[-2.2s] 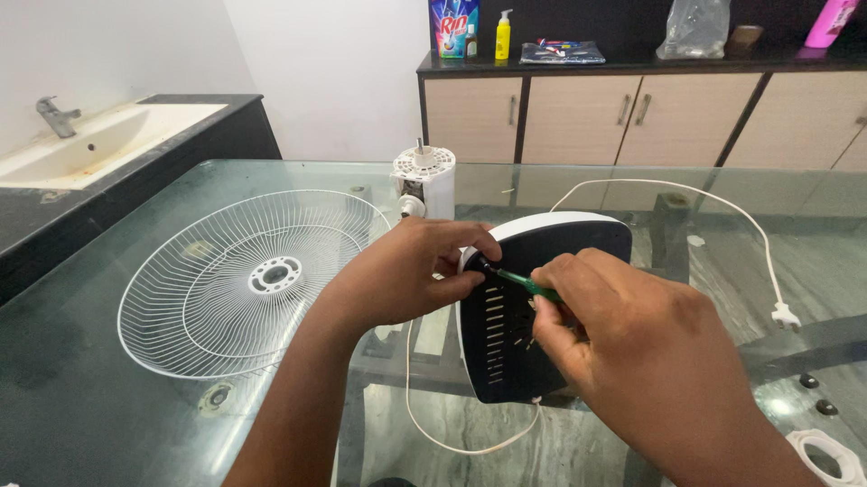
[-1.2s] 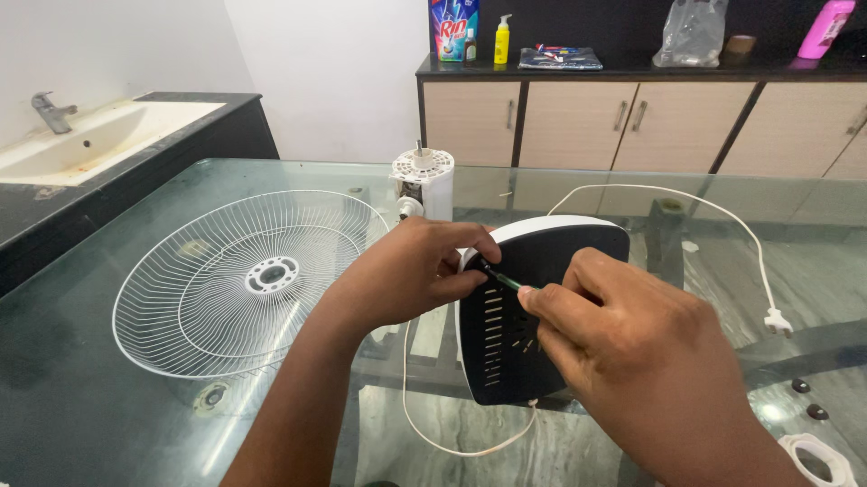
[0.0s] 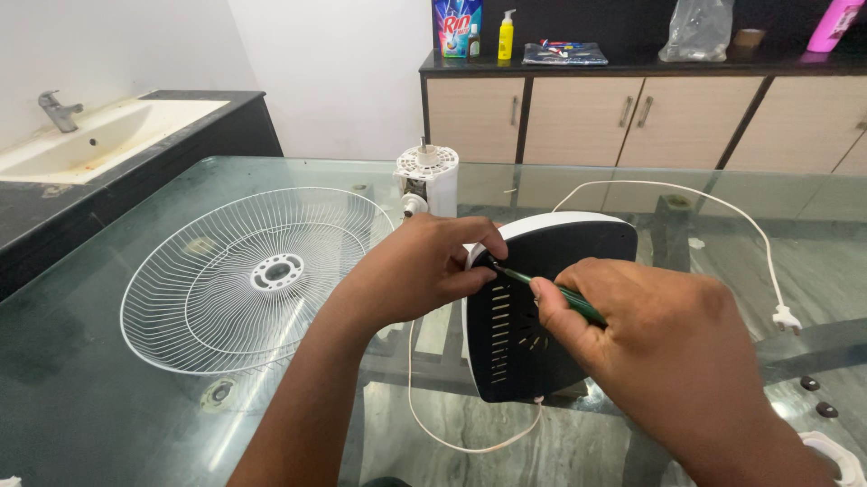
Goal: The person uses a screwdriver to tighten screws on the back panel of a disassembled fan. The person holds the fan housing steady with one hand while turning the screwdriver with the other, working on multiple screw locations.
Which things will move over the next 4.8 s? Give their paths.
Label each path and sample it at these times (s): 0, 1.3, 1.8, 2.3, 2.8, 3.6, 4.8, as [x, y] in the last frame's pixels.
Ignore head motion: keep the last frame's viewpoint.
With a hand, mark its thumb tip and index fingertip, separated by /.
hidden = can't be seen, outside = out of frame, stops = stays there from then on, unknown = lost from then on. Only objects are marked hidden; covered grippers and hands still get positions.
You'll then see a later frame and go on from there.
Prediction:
green screwdriver: [553, 291] [539, 289] [546, 296] [547, 295] [542, 291] [545, 293] [533, 284]
right hand: [540, 298]/[568, 298] [544, 320]/[571, 300] [532, 310]/[562, 283] [544, 320]/[574, 304] [540, 305]/[566, 296] [542, 308]/[574, 316] [538, 305]/[555, 289]

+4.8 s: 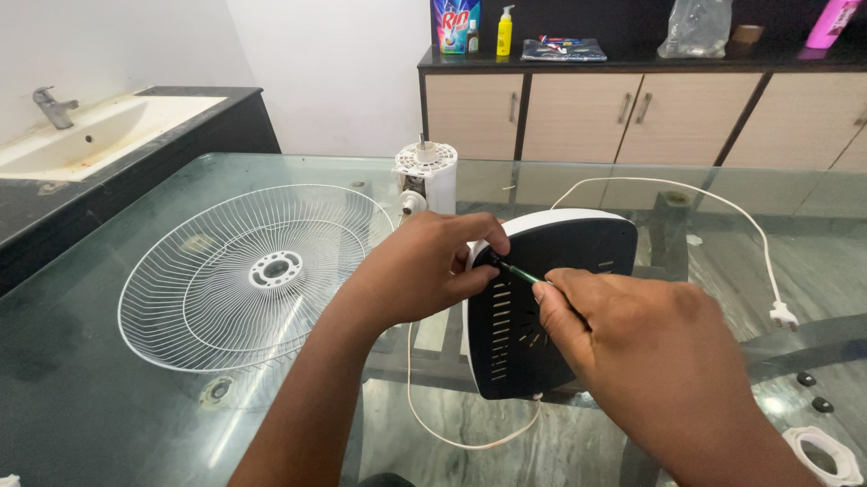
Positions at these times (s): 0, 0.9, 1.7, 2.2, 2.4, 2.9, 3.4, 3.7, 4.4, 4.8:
green screwdriver: [532, 280] [545, 277] [545, 278] [553, 288] [555, 282] [548, 277] [544, 270] [551, 273] stops
black rubber foot with screw: [490, 258] [511, 252] stops
left hand: [492, 277]/[500, 254] [531, 277]/[553, 218] [528, 277]/[552, 217] [535, 276]/[553, 216] stops
right hand: [537, 300]/[554, 285] [541, 295]/[558, 278] [544, 300]/[574, 297] [547, 302]/[582, 276] [544, 295]/[577, 278] [537, 289]/[566, 271] [548, 289]/[557, 271] [544, 285]/[566, 261] [540, 288]/[564, 274] [546, 289]/[576, 278]

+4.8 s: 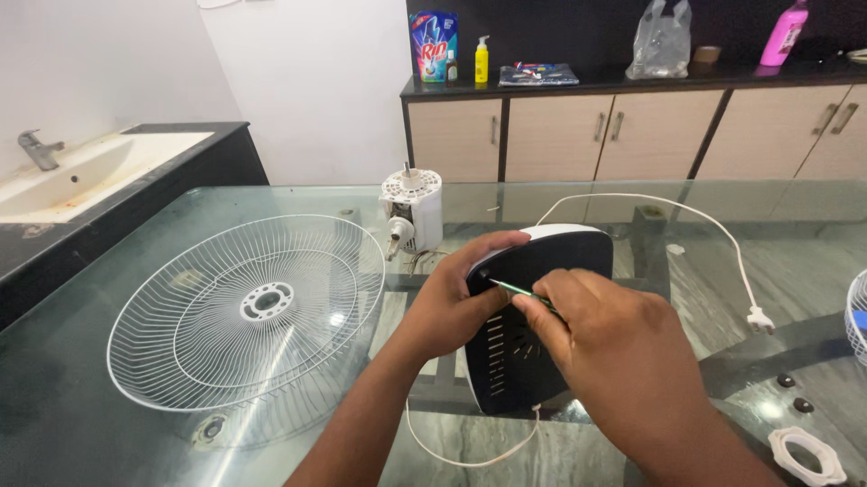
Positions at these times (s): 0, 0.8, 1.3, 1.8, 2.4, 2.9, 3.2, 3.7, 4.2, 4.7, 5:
green screwdriver: [528, 295] [518, 290] [528, 298] [501, 286] [528, 300] [509, 296] [502, 292] [520, 294] [524, 295] [516, 297] [514, 296]
right hand: [522, 310]/[549, 299] [509, 304]/[535, 298] [519, 304]/[540, 291] [508, 300]/[539, 313] [513, 300]/[534, 288] [516, 321]/[522, 302] [508, 306]/[518, 305] [527, 298]/[528, 293] [518, 309]/[519, 284] stops

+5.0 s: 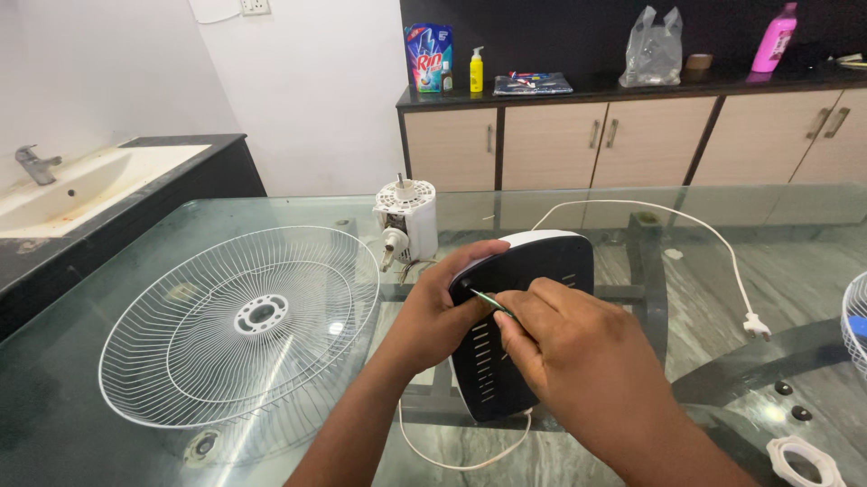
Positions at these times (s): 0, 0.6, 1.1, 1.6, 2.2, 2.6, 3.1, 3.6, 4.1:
green screwdriver: [501, 308] [505, 314] [485, 305] [515, 310] [525, 315] [526, 310] [607, 267] [611, 264] [588, 268]
fan body with black base panel: [519, 326] [516, 326] [515, 327] [515, 326] [513, 332] [486, 336] stops
black rubber foot with screw: [465, 284] [463, 283] [460, 285] [460, 285] hidden hidden hidden hidden [420, 283]
left hand: [498, 301]/[505, 249] [496, 302]/[503, 251] [493, 303]/[500, 250] [491, 301]/[500, 250] [481, 301]/[491, 252] [442, 310]/[425, 264] [425, 300]/[406, 279] [415, 304]/[408, 270] [401, 293]/[420, 248]
right hand: [502, 321]/[503, 298] [496, 319]/[505, 303] [489, 328]/[503, 315] [500, 308]/[503, 309] [497, 313]/[517, 314] [503, 311]/[520, 312] [594, 273]/[593, 250] [593, 266]/[583, 254] [574, 262]/[576, 251]

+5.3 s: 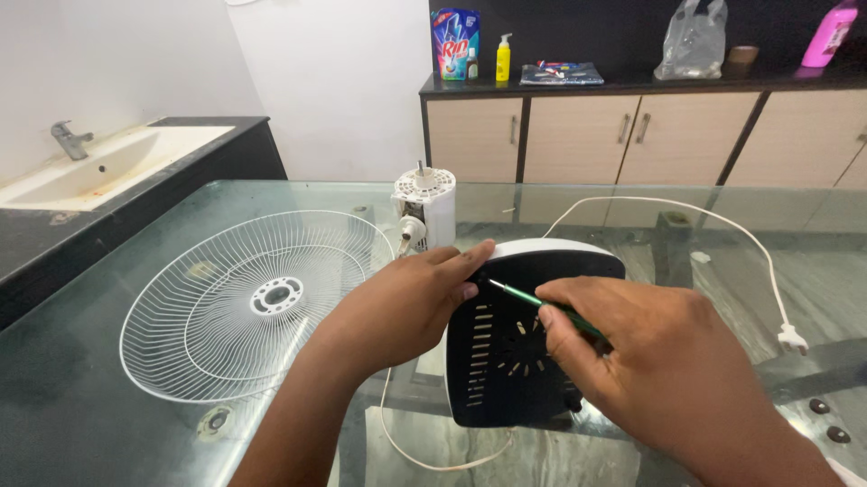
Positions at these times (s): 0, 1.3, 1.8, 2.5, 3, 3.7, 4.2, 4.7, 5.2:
green screwdriver: [545, 306] [546, 307] [545, 304] [521, 290] [511, 288] [564, 305] [669, 336] [649, 401] [733, 367]
fan body with black base panel: [528, 335] [534, 336] [536, 336] [532, 335] [530, 330] [534, 331] [527, 300] [510, 316] [511, 320]
black rubber foot with screw: [481, 279] [491, 278] [484, 273] [482, 273] [480, 274] [471, 276] [454, 258] stops
left hand: [469, 287]/[490, 245] [486, 288]/[514, 259] [490, 283]/[503, 259] [485, 283]/[501, 261] [484, 284]/[500, 260] [475, 295]/[493, 259] [481, 345]/[476, 328] [447, 335]/[460, 347] [448, 337]/[450, 335]
right hand: [545, 319]/[543, 290] [535, 321]/[535, 288] [542, 321]/[542, 293] [530, 321]/[528, 286] [511, 312]/[522, 284] [554, 304]/[551, 280] [680, 360]/[653, 338] [626, 400]/[632, 385] [701, 378]/[696, 362]

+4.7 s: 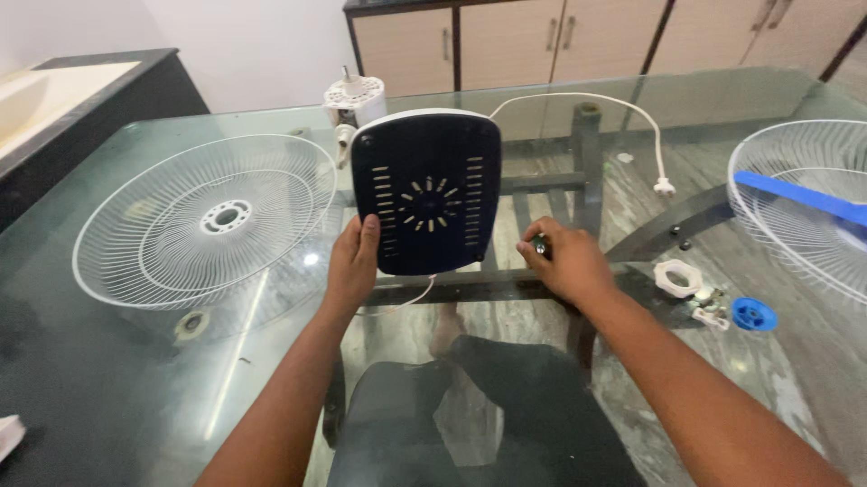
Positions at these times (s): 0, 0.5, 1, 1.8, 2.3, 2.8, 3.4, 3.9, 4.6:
green screwdriver: [540, 245] [600, 209] [671, 221] [675, 223] [690, 204] [628, 205] [607, 205] [581, 209] [569, 187]
fan body with black base panel: [427, 195] [426, 196] [428, 197] [425, 198] [424, 196] [425, 193] [423, 195] [435, 178] [426, 176]
black rubber foot with screw: [675, 231] [675, 231] hidden hidden hidden [593, 209] [573, 213] [551, 211] [535, 182]
left hand: [373, 215]/[388, 228] [372, 213]/[377, 217] [349, 210]/[368, 209] [343, 213]/[353, 199] [343, 216]/[351, 198] [342, 206]/[347, 192] [340, 208]/[345, 195] [399, 119]/[359, 69] [466, 108]/[453, 88]
right hand: [523, 247]/[529, 236] [578, 222]/[575, 211] [662, 232]/[668, 214] [666, 238]/[672, 216] [661, 219]/[669, 206] [603, 205]/[606, 193] [580, 207]/[583, 199] [557, 215]/[551, 202] [535, 193]/[534, 188]

